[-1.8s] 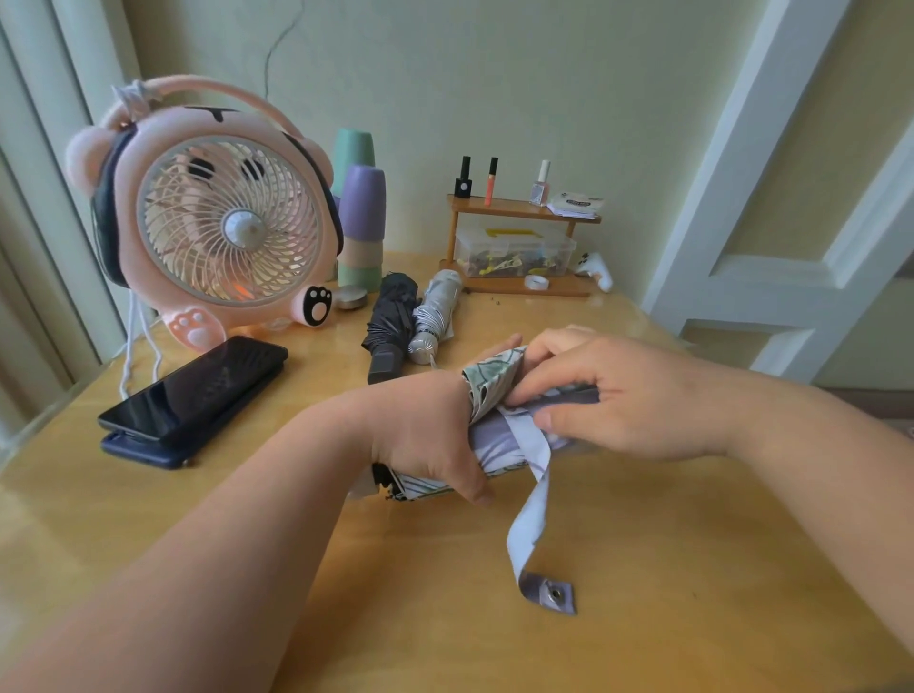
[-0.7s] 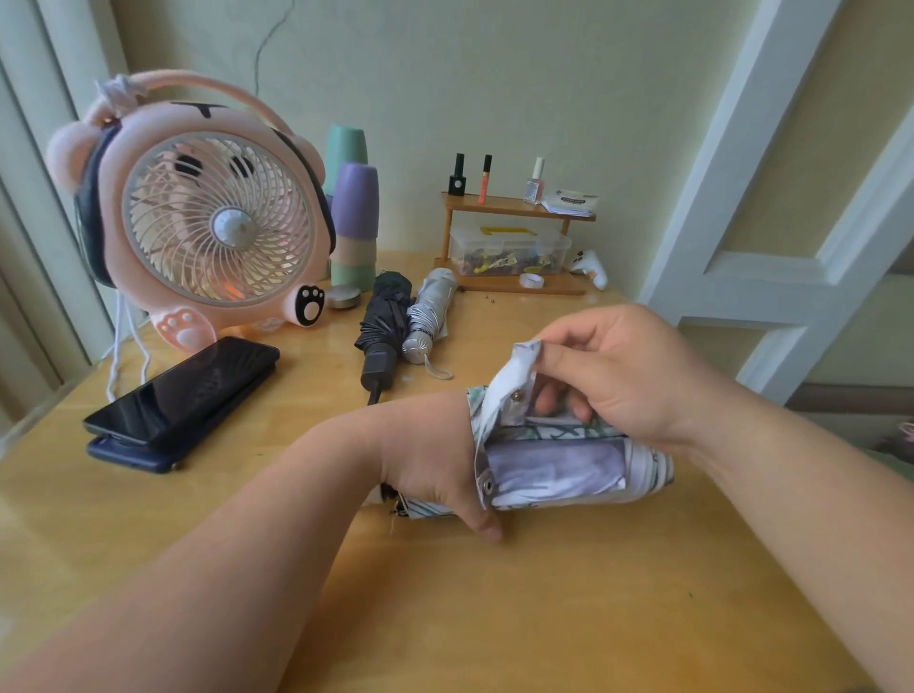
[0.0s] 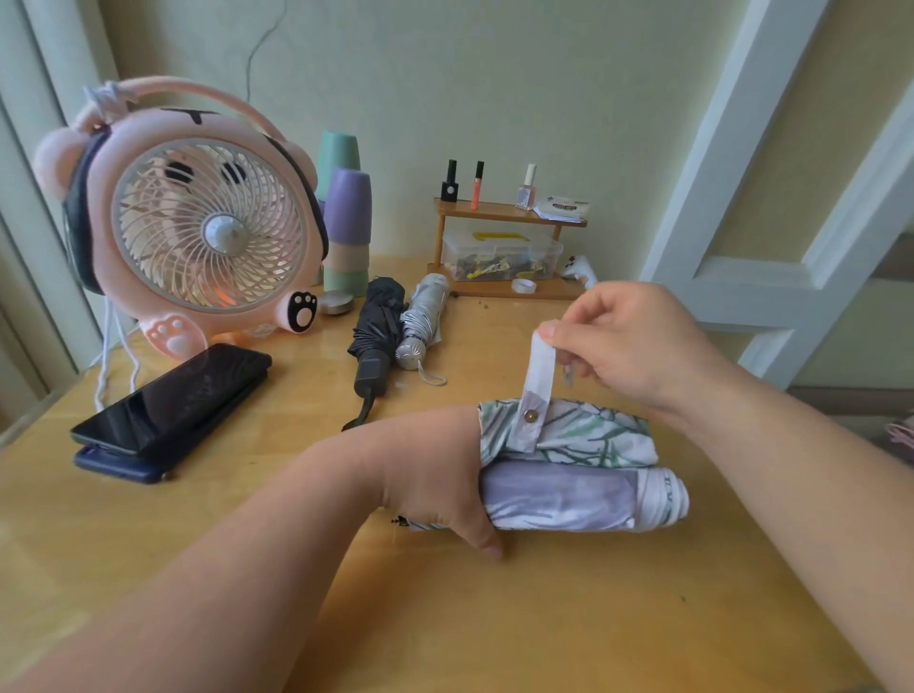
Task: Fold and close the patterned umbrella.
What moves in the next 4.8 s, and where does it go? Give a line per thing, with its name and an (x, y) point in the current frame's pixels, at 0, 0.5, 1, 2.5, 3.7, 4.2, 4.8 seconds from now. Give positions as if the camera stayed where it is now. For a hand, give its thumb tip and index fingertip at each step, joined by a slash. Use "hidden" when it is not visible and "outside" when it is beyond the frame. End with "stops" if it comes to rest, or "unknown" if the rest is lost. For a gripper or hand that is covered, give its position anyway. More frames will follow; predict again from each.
green floral patterned umbrella: (521, 472) (515, 468) (516, 485) (535, 451) (576, 354) (578, 360) (572, 394)
left hand: (509, 546)/(560, 441) (534, 525)/(551, 435) (503, 579)/(518, 451) (504, 487)/(482, 458) (564, 391)/(527, 325) (555, 385)/(526, 329) (562, 435)/(551, 373)
right hand: (541, 324)/(566, 335) (541, 484)/(524, 465) (513, 499)/(520, 496) (566, 446)/(560, 431) (586, 373)/(596, 327) (629, 346)/(627, 337) (612, 378)/(608, 367)

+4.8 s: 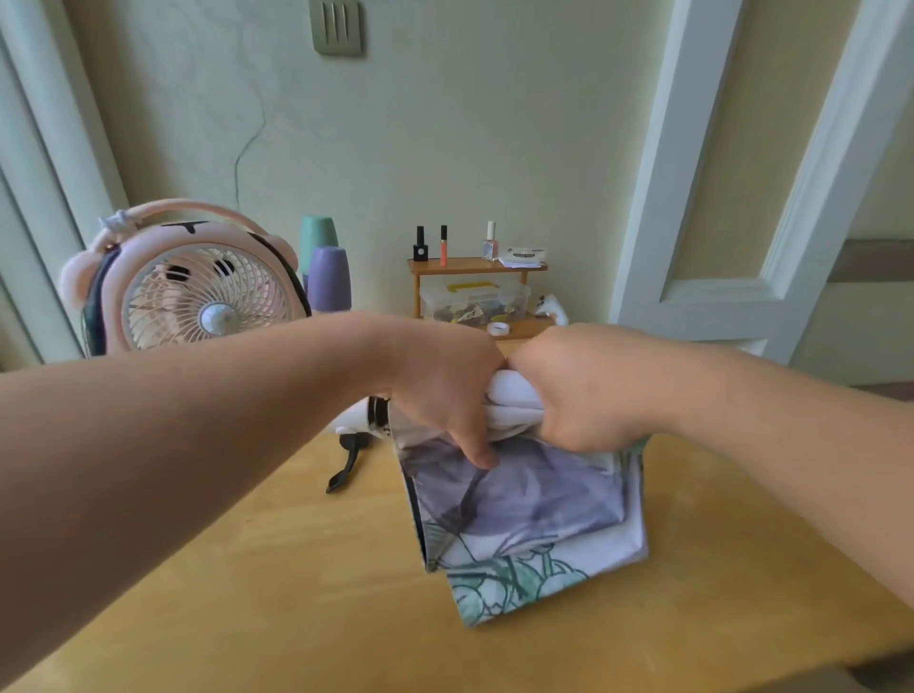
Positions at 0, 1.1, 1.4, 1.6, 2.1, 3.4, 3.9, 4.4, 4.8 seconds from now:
green floral patterned umbrella: (511, 429) (497, 448) (487, 379) (502, 377) (476, 422) (489, 446) (512, 460) (509, 482) (486, 436)
left hand: (501, 465)/(493, 412) (462, 493)/(461, 452) (449, 418)/(440, 386) (479, 403)/(469, 373) (424, 477)/(452, 459) (469, 510)/(442, 483) (471, 483)/(463, 462) (465, 555)/(483, 542) (461, 518)/(501, 496)
right hand: (544, 411)/(542, 401) (524, 456)/(542, 433) (526, 396)/(533, 370) (538, 387)/(546, 355) (516, 436)/(528, 404) (561, 456)/(563, 448) (571, 517)/(585, 519) (525, 423)/(513, 429) unknown

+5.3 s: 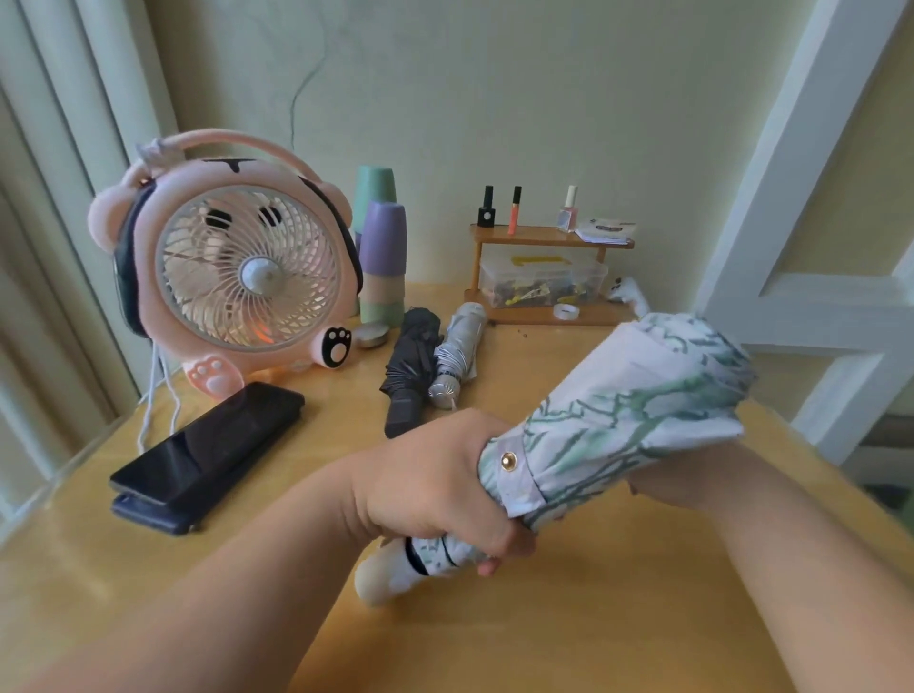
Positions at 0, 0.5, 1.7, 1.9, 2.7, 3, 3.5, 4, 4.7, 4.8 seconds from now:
green floral patterned umbrella: (550, 450) (492, 401) (462, 430) (462, 436) (487, 505) (477, 501) (465, 519) (459, 522) (468, 530) (468, 531)
left hand: (516, 535)/(522, 509) (507, 463)/(514, 428) (470, 470)/(470, 456) (469, 478)/(466, 462) (495, 538)/(476, 504) (498, 546)/(508, 460) (472, 451)/(477, 465) (446, 394)/(464, 444) (467, 454)/(469, 458) (470, 460)/(470, 461)
right hand: (574, 441)/(558, 417) (543, 421)/(545, 463) (504, 468)/(519, 513) (514, 463)/(502, 453) (512, 530)/(524, 546) (514, 524)/(506, 522) (508, 525)/(511, 527) (505, 533)/(512, 536) (505, 549)/(525, 493) (503, 548)/(537, 499)

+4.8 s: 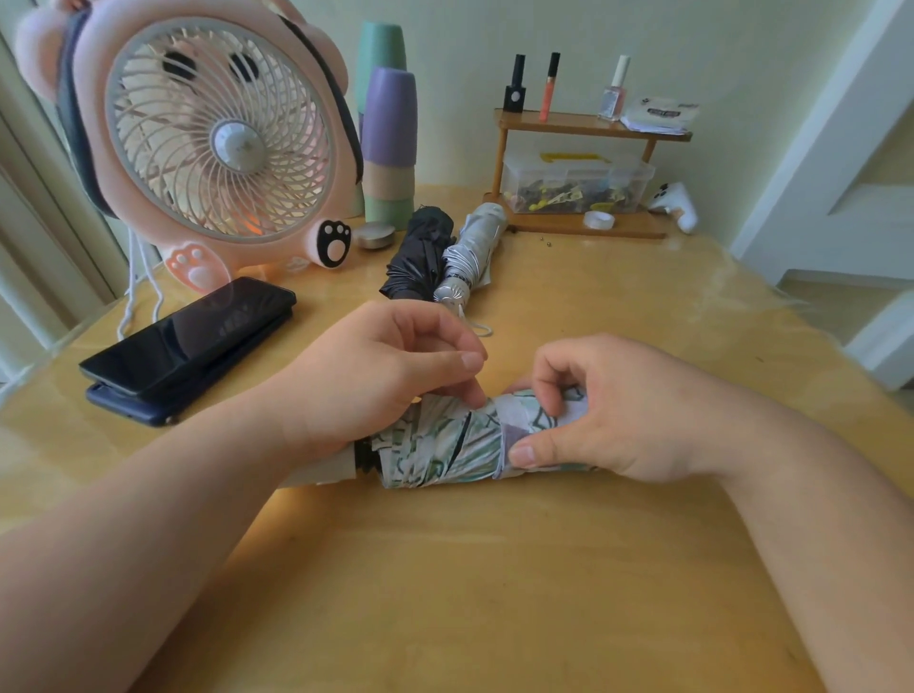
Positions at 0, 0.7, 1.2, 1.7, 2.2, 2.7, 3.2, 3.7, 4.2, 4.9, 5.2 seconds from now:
green floral patterned umbrella: (466, 440) (491, 356) (544, 446) (516, 489) (509, 350) (633, 308) (609, 306) (640, 284) (722, 271) (715, 281) (715, 281)
silver-grey folded umbrella: (470, 253) (470, 253) (470, 253) (470, 253) (470, 253) (487, 230) (559, 307) (610, 268) (669, 263) stops
black folded umbrella: (417, 261) (417, 261) (417, 261) (417, 261) (417, 261) (417, 261) (417, 261) (417, 261) (417, 261) (417, 261) (428, 247)
left hand: (473, 363)/(473, 365) (550, 372)/(511, 351) (592, 462)/(610, 482) (609, 431)/(586, 458) (414, 285)/(424, 285) (477, 271)/(469, 232) (596, 358)/(544, 323) (646, 384)/(628, 267) (700, 338)/(681, 267) (404, 264)/(394, 236) (427, 283)/(426, 277)
right hand: (504, 460)/(548, 410) (562, 310)/(621, 240) (575, 271)/(542, 311) (506, 290)/(509, 329) (487, 410)/(490, 332) (622, 354)/(625, 309) (622, 323)/(608, 284) (641, 320)/(632, 264) (721, 316)/(735, 267) (463, 268)/(480, 232) (407, 292)/(427, 275)

